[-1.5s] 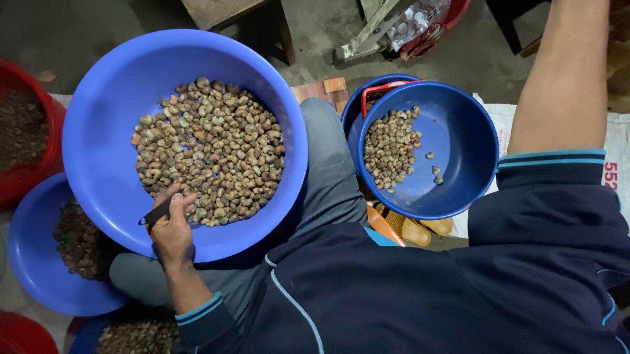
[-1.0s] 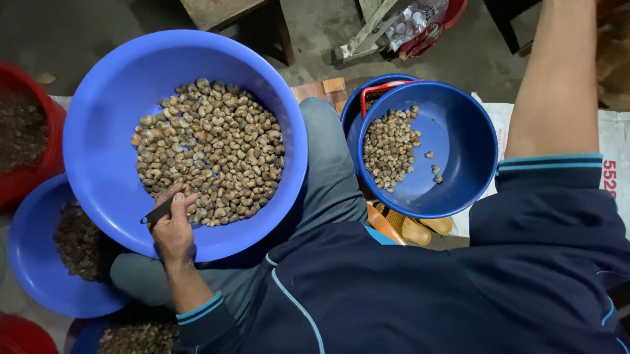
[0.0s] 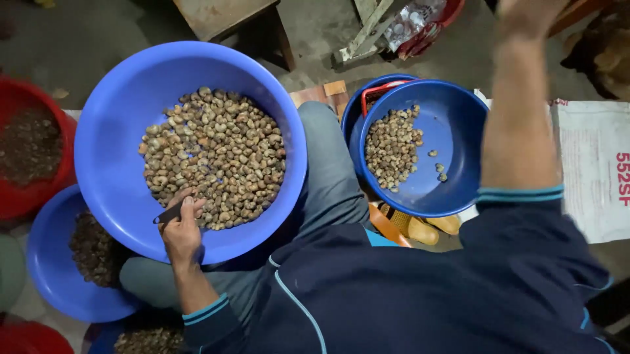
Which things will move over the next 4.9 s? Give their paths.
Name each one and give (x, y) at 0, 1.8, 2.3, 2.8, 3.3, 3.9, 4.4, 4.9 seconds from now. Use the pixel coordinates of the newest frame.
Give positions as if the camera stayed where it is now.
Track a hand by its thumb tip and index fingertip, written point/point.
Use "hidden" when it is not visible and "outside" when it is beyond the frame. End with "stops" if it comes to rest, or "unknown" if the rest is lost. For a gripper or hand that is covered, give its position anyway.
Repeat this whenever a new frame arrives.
small dark peeling knife: (174, 211) (177, 212) (174, 214) (184, 212) (190, 210) stops
left hand: (188, 192)/(202, 193) (193, 203)/(199, 197) (189, 197)/(202, 198) (197, 196)/(206, 199) (201, 203)/(205, 198) (200, 200)/(211, 202) (202, 200)/(212, 204) (204, 206)/(203, 197)

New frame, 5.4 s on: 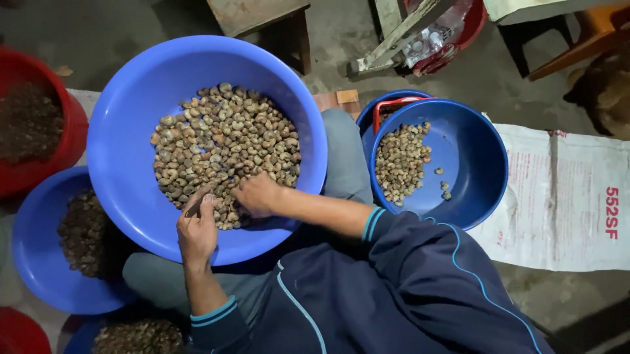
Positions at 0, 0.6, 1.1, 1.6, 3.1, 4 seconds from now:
small dark peeling knife: (197, 206) (198, 204) (196, 205) (174, 201) (177, 209) (180, 208)
left hand: (206, 195)/(210, 187) (209, 196)/(212, 188) (208, 192)/(215, 191) (189, 187)/(195, 176) (196, 189)/(200, 176) (198, 188)/(203, 174)
right hand: (247, 197)/(237, 191) (242, 197)/(239, 190) (228, 190)/(229, 187) (221, 178)/(220, 168) (217, 178)/(212, 169) (218, 182)/(212, 173)

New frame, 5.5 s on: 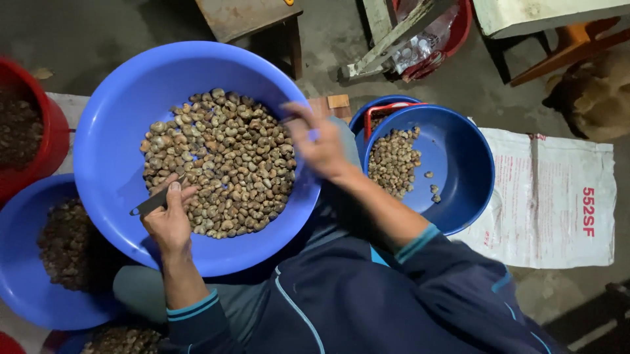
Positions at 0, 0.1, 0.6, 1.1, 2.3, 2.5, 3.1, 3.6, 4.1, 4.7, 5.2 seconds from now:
cashew nut: hidden hidden hidden (196, 177) (190, 177) (193, 176) (190, 174) (197, 169) (191, 171) (263, 128) hidden
left hand: (175, 185)/(176, 176) (171, 185)/(172, 176) (167, 181)/(178, 182) (179, 183)/(180, 175) (170, 186)/(172, 173) (171, 185)/(172, 173) (171, 182)/(173, 173) (178, 179)/(181, 171) (182, 181)/(185, 169) (168, 188)/(163, 177) (172, 191)/(162, 181)
right hand: (296, 125)/(288, 112) (241, 161)/(223, 148) (210, 211)/(208, 210) (202, 176)/(198, 171) (193, 178)/(188, 169) (193, 177)/(188, 169) (195, 175)/(193, 169) (201, 170)/(193, 158) (197, 174)/(187, 161) (263, 136)/(257, 119) (390, 158)/(393, 153)

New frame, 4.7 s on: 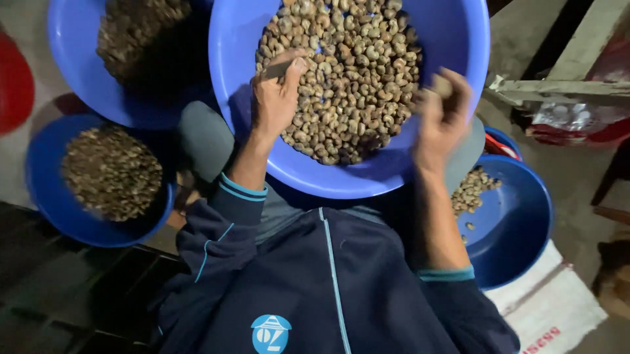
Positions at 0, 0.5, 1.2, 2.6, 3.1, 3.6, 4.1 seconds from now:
small dark peeling knife: (279, 70) (278, 74) (268, 77) (291, 76) (291, 83) (285, 79) (291, 78)
left hand: (299, 66)/(303, 52) (295, 71)/(297, 54) (287, 67)/(286, 49) (316, 75)/(320, 62) (314, 79)/(321, 70) stops
right hand: (430, 94)/(445, 74) (470, 196)/(476, 193) (330, 118)/(317, 96) (335, 77)/(326, 59) (331, 82)/(323, 58) (329, 84)/(320, 60) (323, 87)/(323, 61)

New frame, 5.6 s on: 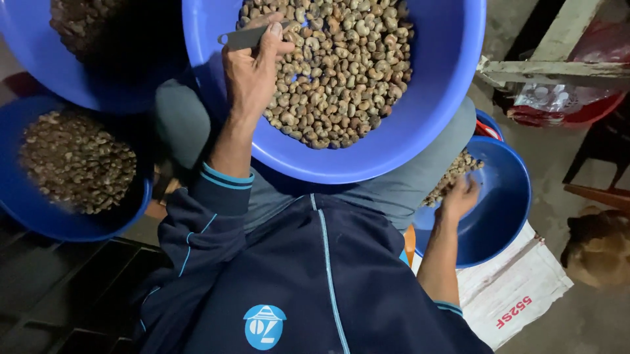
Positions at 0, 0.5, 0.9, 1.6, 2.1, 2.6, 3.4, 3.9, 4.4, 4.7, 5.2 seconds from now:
small dark peeling knife: (251, 37) (219, 34) (215, 35) (234, 36) (246, 39) (277, 49) (279, 53) (270, 43) (269, 43) (268, 47) (272, 47)
cashew nut: hidden hidden hidden hidden (303, 50) (315, 48) (325, 36) hidden hidden hidden hidden
left hand: (275, 31)/(277, 17) (242, 24)/(255, 6) (239, 21)/(249, 2) (262, 25)/(270, 11) (276, 37)/(279, 21) (303, 51)/(308, 39) (307, 51)/(312, 38) (293, 43)/(295, 26) stops
right hand: (463, 176)/(468, 173) (376, 65)/(377, 43) (273, 63)/(267, 42) (287, 64)/(292, 52) (303, 57)/(305, 42) (308, 57)/(322, 28) (326, 49)/(326, 29) (512, 128)/(515, 120) (480, 180)/(494, 175) (444, 107)/(454, 86) (307, 82)/(309, 65)

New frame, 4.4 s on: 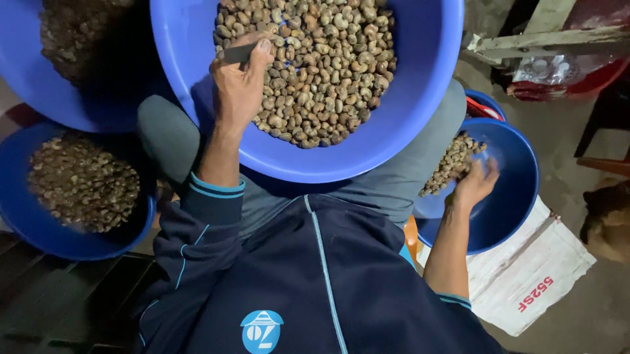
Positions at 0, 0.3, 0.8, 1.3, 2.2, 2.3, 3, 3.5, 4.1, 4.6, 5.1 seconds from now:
small dark peeling knife: (242, 52) (241, 56) (245, 56) (256, 63) (253, 62) (253, 63) (256, 58) (257, 58) (258, 70) (235, 52) (243, 56)
left hand: (266, 48)/(267, 36) (264, 50)/(265, 38) (265, 49)/(264, 34) (282, 59)/(285, 47) (281, 61)/(285, 52) (279, 60)/(283, 49) (273, 52)/(274, 41) (274, 56)/(275, 46) (273, 63)/(273, 55) (264, 47)/(268, 32) (272, 53)/(274, 38)
right hand: (476, 163)/(490, 157) (426, 95)/(433, 73) (289, 86)/(289, 68) (286, 65)/(285, 55) (282, 70)/(285, 41) (283, 71)/(283, 44) (495, 116)/(497, 107) (488, 142)/(496, 132) (369, 38)/(366, 18) (295, 51)/(289, 46) (292, 59)/(291, 42)

